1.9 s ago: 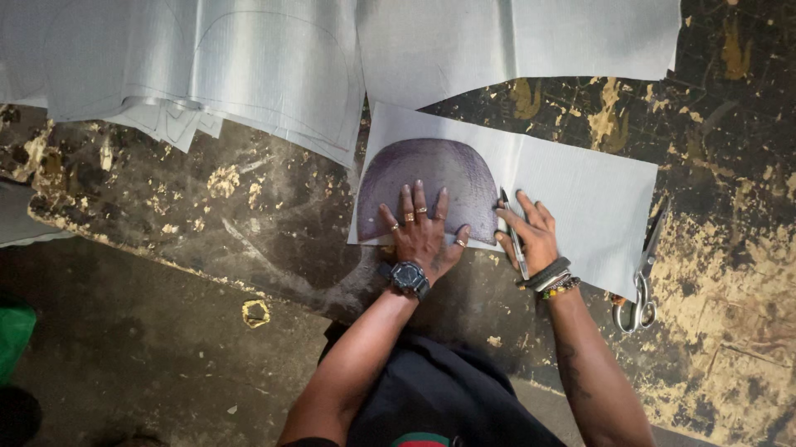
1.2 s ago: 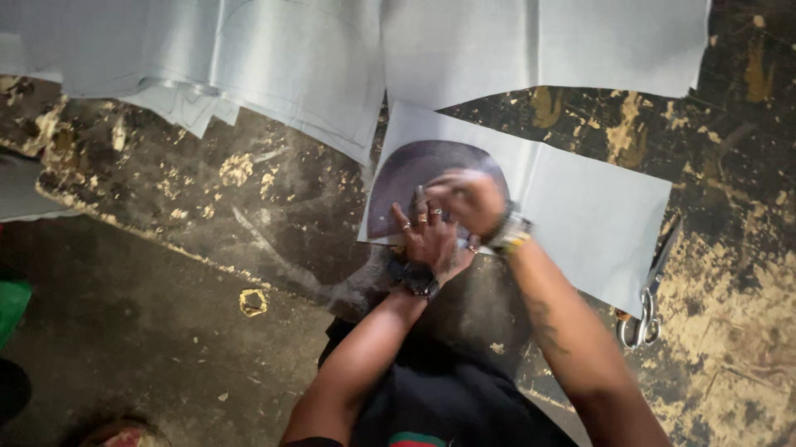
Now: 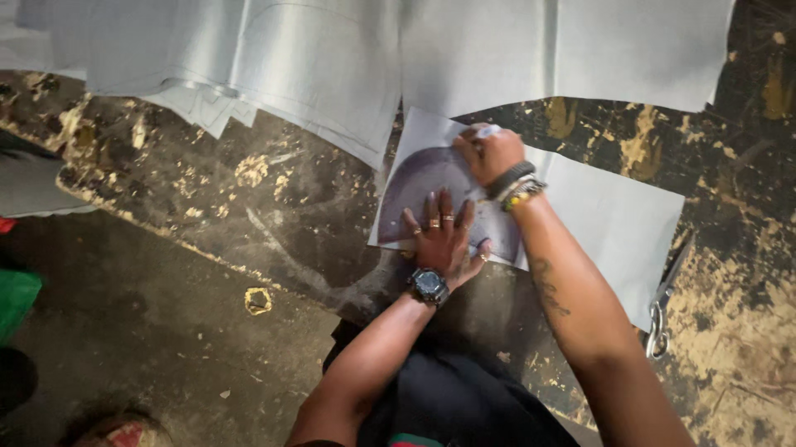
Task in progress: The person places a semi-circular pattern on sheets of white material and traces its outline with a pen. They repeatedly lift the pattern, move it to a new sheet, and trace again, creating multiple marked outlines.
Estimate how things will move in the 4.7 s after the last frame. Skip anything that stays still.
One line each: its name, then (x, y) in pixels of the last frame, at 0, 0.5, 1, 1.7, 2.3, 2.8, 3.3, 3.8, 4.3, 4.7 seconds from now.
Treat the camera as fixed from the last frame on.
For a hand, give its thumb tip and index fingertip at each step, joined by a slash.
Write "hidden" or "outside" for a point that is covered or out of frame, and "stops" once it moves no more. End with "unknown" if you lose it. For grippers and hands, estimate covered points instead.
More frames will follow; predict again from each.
purple semi-circular pattern: (445, 199) (458, 203) (456, 192) (461, 196) (466, 192) (443, 192) (475, 196) (646, 206) (560, 235) (493, 231)
pen: (483, 133) (552, 286) (462, 259) (432, 245) (597, 292) (507, 208) (556, 204) (689, 307) (641, 309) (554, 285)
white creased sheet: (535, 217) (535, 217) (535, 217) (535, 217) (535, 217) (535, 217) (535, 217) (534, 210) (439, 175) (435, 177)
left hand: (487, 243)/(467, 200) (491, 246)/(473, 203) (454, 209)/(463, 187) (443, 202)/(468, 188) (461, 220)/(470, 189) (398, 216)/(366, 193) (409, 203)/(400, 191) (399, 210)/(376, 191) (305, 144)/(253, 121) (500, 280)/(498, 228)
right hand: (458, 138)/(462, 140) (529, 266)/(535, 275) (433, 262)/(438, 261) (409, 244)/(411, 239) (586, 276)/(579, 274) (465, 236)/(503, 195) (514, 207)/(546, 178) (674, 259)/(699, 260) (610, 267)/(624, 259) (534, 260)/(560, 259)

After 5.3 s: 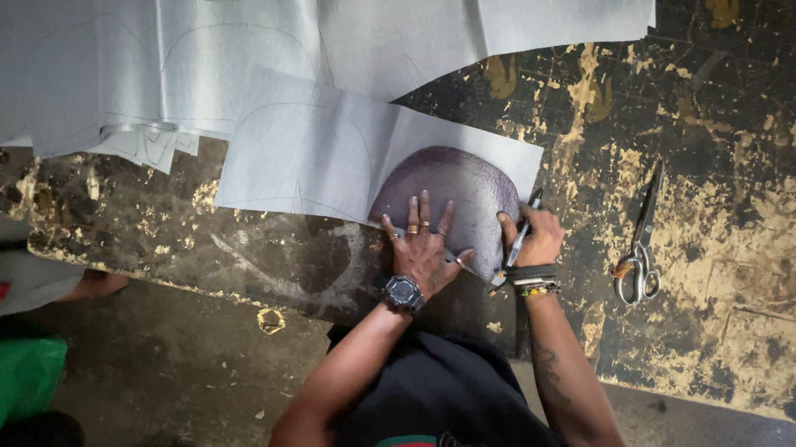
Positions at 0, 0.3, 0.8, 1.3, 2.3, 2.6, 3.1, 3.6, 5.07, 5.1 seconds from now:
purple semi-circular pattern: (448, 205) (447, 205) (444, 205) (445, 207) (457, 203) (446, 209) (448, 207) (456, 205) (457, 245) (457, 255)
pen: (522, 232) (522, 231) (534, 232) (578, 241) (396, 178) (478, 147) (540, 254) (476, 268) (587, 290) (583, 289)
left hand: (472, 255)/(449, 201) (467, 251)/(437, 198) (467, 247)/(436, 197) (468, 248)/(436, 198) (462, 256)/(441, 210) (471, 251)/(441, 201) (472, 250)/(442, 199) (462, 213)/(444, 196) (462, 272)/(431, 240) (460, 283)/(427, 256)
right hand: (501, 215)/(521, 208) (499, 216)/(520, 207) (518, 216)/(525, 202) (556, 221)/(558, 205) (375, 196)/(381, 199) (446, 146)/(451, 144) (522, 247)/(529, 249) (443, 269)/(442, 258) (579, 270)/(574, 257) (575, 270)/(570, 257)

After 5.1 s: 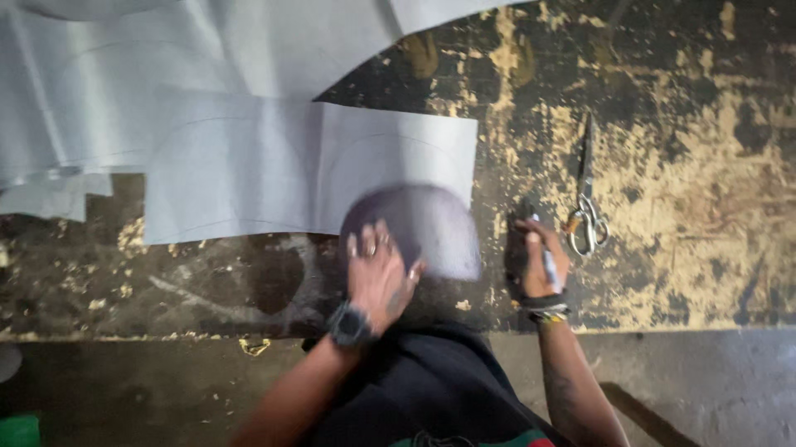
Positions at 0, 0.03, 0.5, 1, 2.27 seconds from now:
purple semi-circular pattern: (410, 236) (412, 245) (392, 271) (616, 223) (571, 224)
pen: (546, 257) (542, 257) (459, 271) (630, 318) hidden
white creased sheet: (316, 168) (316, 168) (316, 168) (316, 168) outside
left hand: (419, 263)/(384, 235) (419, 274)/(383, 251) (326, 265)/(293, 249) (337, 242)/(303, 212) outside
right hand: (535, 239)/(529, 227) (531, 239)/(526, 227) (433, 279)/(458, 253) (608, 277)/(625, 289) (551, 247)/(587, 247)

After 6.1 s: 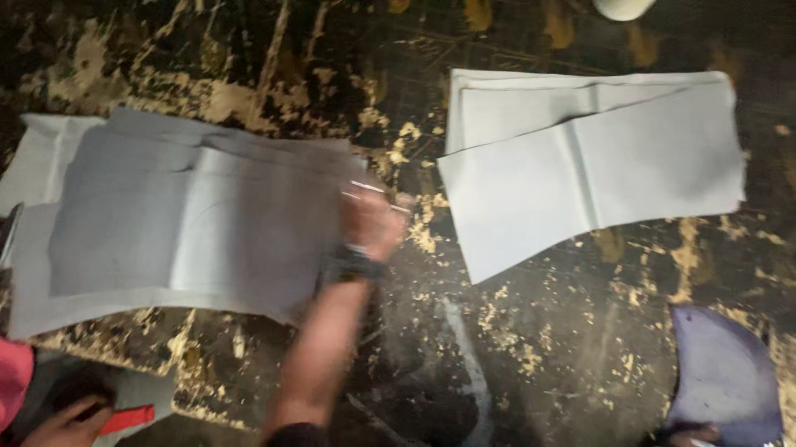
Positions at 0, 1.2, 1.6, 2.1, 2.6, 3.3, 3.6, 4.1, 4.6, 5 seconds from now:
purple semi-circular pattern: (725, 376) (705, 365) (702, 364) (706, 358) (711, 373) (767, 358) (756, 336) (522, 321) (428, 379) (415, 372)
pen: hidden (695, 432) (694, 428) (702, 427) outside outside outside (631, 390) (501, 399) (488, 394)
white creased sheet: (582, 174) (594, 163) (586, 176) (471, 297) (451, 339) (440, 342) (439, 343) (482, 402) (484, 365) (484, 365)
white creased sheet: hidden (577, 104) (556, 111) (514, 222) (481, 229) stops
left hand: (402, 203)/(372, 179) (488, 182)/(480, 159) (504, 196)/(496, 194) (354, 296)/(340, 294) (345, 386)/(319, 372) (535, 388)/(532, 353) (537, 383)/(538, 362) outside/(508, 427) (452, 392)/(425, 363) (447, 399)/(414, 367)
right hand: (706, 420)/(756, 428) (695, 415)/(727, 434) (697, 409)/(728, 434) (700, 409)/(733, 425) (727, 425)/(746, 431) outside outside (589, 362)/(604, 356) (480, 412)/(485, 379) (466, 406)/(474, 373)

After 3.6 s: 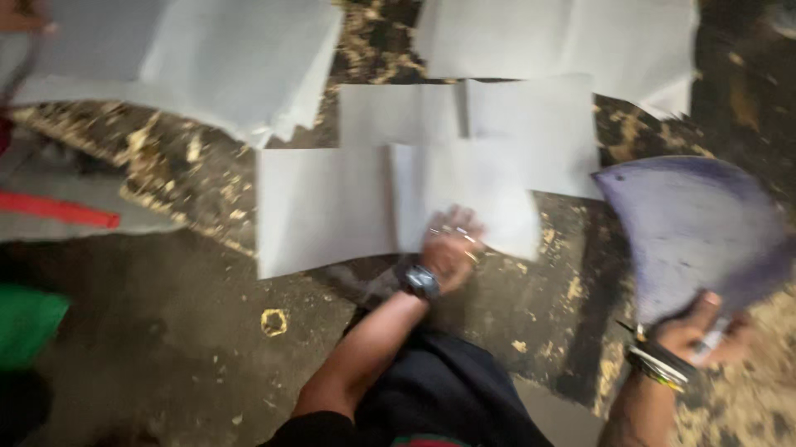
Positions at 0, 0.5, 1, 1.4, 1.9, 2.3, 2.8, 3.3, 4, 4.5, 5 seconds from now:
purple semi-circular pattern: (696, 233) (483, 201) (379, 230) (368, 220) (363, 219) (360, 217) (361, 220) (357, 219) (351, 218) (360, 214) (359, 219)
pen: (711, 338) (567, 272) (444, 256) (433, 252) (431, 249) (428, 246) (428, 251) (430, 248) (390, 210) (301, 205) (306, 202)
white creased sheet: (398, 201) (423, 248) (428, 233) stops
left hand: (481, 248)/(488, 230) (445, 292)/(442, 266) (400, 246)/(380, 217) (393, 248)/(368, 215) (385, 243)/(364, 215) (390, 245)/(362, 212) (391, 248)/(362, 213) (389, 247)/(359, 212) (388, 253)/(357, 213) (387, 256)/(360, 221) (389, 257)/(358, 221)
right hand: (714, 303)/(743, 313) (535, 242)/(552, 243) (421, 266)/(434, 236) (410, 259)/(424, 231) (407, 263)/(420, 230) (405, 260)/(419, 228) (410, 259)/(419, 229) (414, 257)/(417, 231) (365, 213)/(357, 207) (288, 229)/(291, 227) (294, 221)/(293, 220)

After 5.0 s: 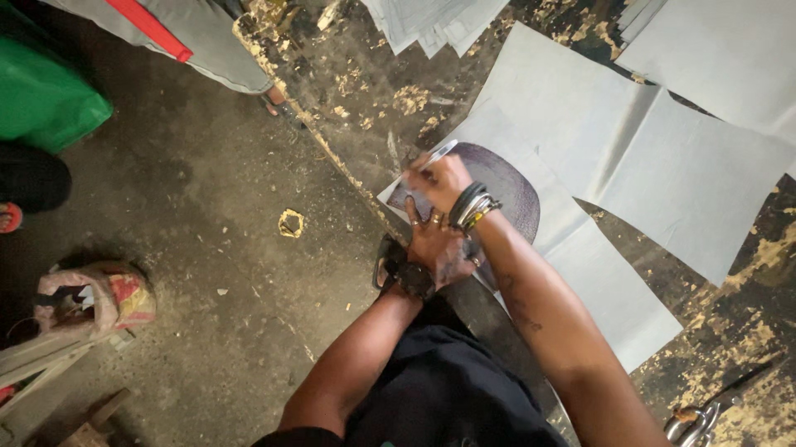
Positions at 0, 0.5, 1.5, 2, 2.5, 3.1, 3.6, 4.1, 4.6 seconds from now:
purple semi-circular pattern: (475, 202) (465, 211) (475, 219) (475, 219) (473, 213) (469, 217) (530, 258) (585, 326) (582, 334)
pen: (434, 158) (542, 172) (448, 248) (425, 238) (521, 309) (600, 344) (616, 355) (623, 401) (617, 412)
white creased sheet: (542, 251) (542, 251) (542, 251) (542, 251) (542, 251) (542, 251) (542, 251) (550, 281) (575, 265)
left hand: (485, 256)/(473, 203) (484, 255)/(474, 205) (488, 205)/(470, 201) (487, 200)/(461, 198) (479, 219)/(468, 204) (477, 267)/(470, 210) (535, 302)/(533, 250) (462, 203)/(432, 179) (518, 237)/(528, 204)
right hand: (413, 171)/(410, 169) (522, 168)/(525, 174) (420, 243)/(419, 235) (407, 233)/(404, 219) (500, 302)/(500, 295) (578, 328)/(572, 319) (593, 337)/(609, 320) (583, 384)/(623, 370) (579, 392)/(619, 378)

